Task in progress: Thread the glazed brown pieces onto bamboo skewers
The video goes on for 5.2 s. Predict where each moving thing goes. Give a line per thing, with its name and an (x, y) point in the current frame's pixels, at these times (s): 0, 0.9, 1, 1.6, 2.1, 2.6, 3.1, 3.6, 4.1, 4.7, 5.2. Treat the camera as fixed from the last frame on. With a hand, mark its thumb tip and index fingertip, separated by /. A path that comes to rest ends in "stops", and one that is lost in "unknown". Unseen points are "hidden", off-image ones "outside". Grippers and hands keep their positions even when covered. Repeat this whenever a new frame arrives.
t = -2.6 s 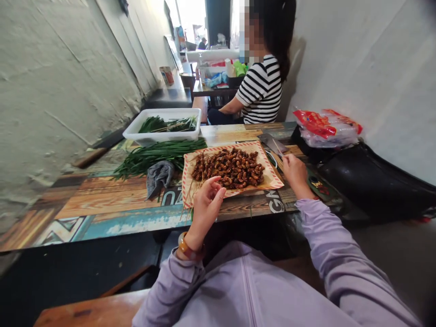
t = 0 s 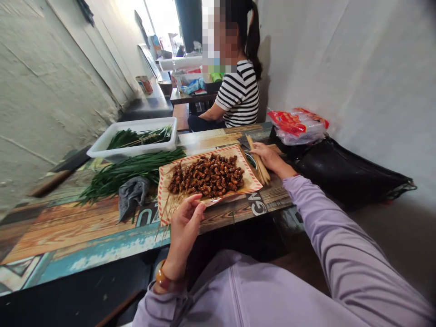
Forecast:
bundle of bamboo skewers: (258, 159) (258, 162) (257, 162) (261, 171) stops
single bamboo skewer: hidden hidden hidden hidden hidden hidden (272, 179) (269, 178) (280, 180) (249, 233) (233, 211)
left hand: (204, 203)/(203, 196) (218, 203)/(217, 196) (218, 203)/(218, 196) (211, 207)/(213, 199) (208, 209)/(210, 200) (207, 212)/(210, 204) (238, 210)/(240, 202) (240, 207)/(240, 199) (223, 214)/(225, 215) (203, 211)/(208, 212) (189, 203)/(192, 205)
right hand: (260, 155)/(250, 153) (275, 178)/(274, 180) (271, 177)/(271, 179) (277, 177)/(276, 174) (277, 179)/(277, 177) unknown

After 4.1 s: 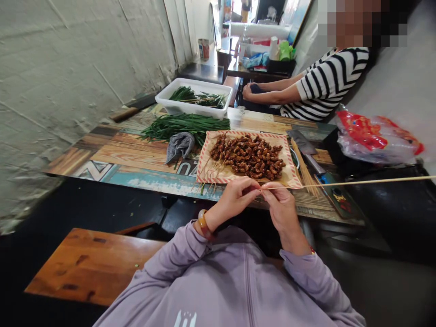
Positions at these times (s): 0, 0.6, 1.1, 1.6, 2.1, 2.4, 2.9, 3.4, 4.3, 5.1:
single bamboo skewer: (347, 183) (281, 219) (267, 194) (262, 191) (264, 193) (263, 194) (260, 194) (278, 194) (270, 192) (259, 189)
glazed brown piece: hidden hidden hidden hidden hidden (232, 157) (245, 166) (249, 163) (237, 149) (238, 153)
left hand: (261, 192)/(261, 193) (241, 181)/(242, 184) (226, 170)/(227, 172) (228, 164)/(231, 163) (232, 164)/(230, 164) (231, 166)/(231, 164) (248, 167)/(247, 163) (251, 164)/(249, 161) (235, 151)/(238, 146) (240, 154)/(234, 151)
right hand: (262, 191)/(262, 189) (263, 201)/(257, 199) (262, 183)/(260, 180) (258, 187)/(255, 184) (260, 187)/(258, 177) (260, 187)/(257, 177) (256, 185)/(252, 178) (277, 179)/(273, 174) (269, 184)/(265, 178) (256, 187)/(248, 183)

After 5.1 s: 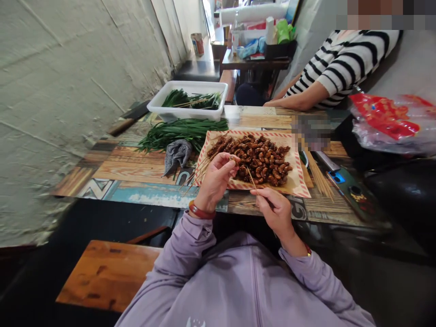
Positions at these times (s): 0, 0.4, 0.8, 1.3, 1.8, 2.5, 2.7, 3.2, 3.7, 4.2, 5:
left hand: (236, 163)/(230, 158) (240, 167)/(236, 160) (238, 167)/(235, 162) (240, 169)/(235, 163) (237, 164)/(239, 159) (231, 159)/(228, 159) (232, 159)/(228, 159) (231, 159)/(229, 159) (232, 161)/(230, 159) (233, 163)/(231, 160) (236, 165)/(234, 163)
right hand: (259, 196)/(250, 193) (255, 191)/(246, 186) (253, 190)/(245, 182) stops

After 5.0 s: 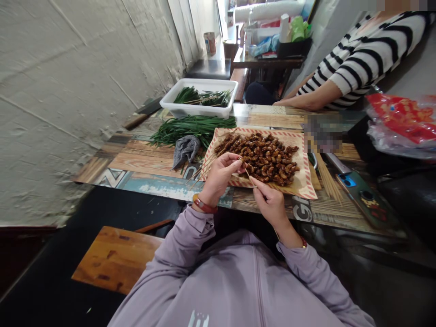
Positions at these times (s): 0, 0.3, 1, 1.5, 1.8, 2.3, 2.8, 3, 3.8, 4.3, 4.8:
glazed brown piece: (244, 164) (246, 165) (246, 166) (248, 169) (250, 170) (256, 171) (257, 170) (256, 169) (263, 171) stops
left hand: (243, 162)/(241, 160) (244, 162)/(243, 159) (244, 164)/(245, 161) (246, 165)/(248, 164) (249, 167)/(250, 165) (254, 169)/(253, 167) (254, 166)/(256, 163) (253, 165)/(254, 164) (240, 157)/(243, 152) (237, 167)/(241, 166) (242, 174)/(242, 169)
right hand: (256, 189)/(248, 178) (256, 190)/(249, 178) (256, 191)/(248, 180) (257, 190)/(249, 179) (258, 190)/(250, 178) (259, 188)/(252, 177) (258, 189)/(253, 176) (258, 189)/(252, 177) (264, 188)/(262, 181) unknown

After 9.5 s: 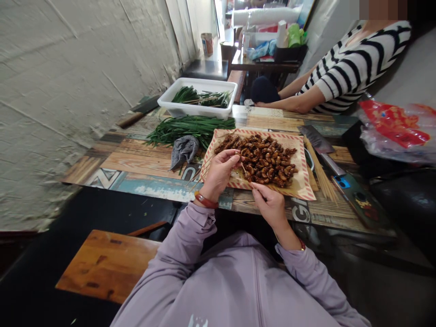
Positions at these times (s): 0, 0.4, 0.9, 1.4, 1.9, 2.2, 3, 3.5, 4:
glazed brown piece: (248, 177) (248, 178) (249, 178) (251, 177) (253, 177) (254, 176) (252, 177) (254, 176) (255, 172)
glazed brown piece: (239, 158) (240, 159) (243, 161) (246, 163) (251, 163) (250, 161) (250, 164) (252, 165) (252, 160)
left hand: (241, 157)/(239, 153) (241, 157)/(239, 153) (243, 159)/(242, 156) (247, 160)/(246, 157) (251, 161)/(251, 155) (245, 156)/(248, 155) (250, 160)/(249, 160) (252, 162)/(254, 161) (254, 170)/(250, 157)

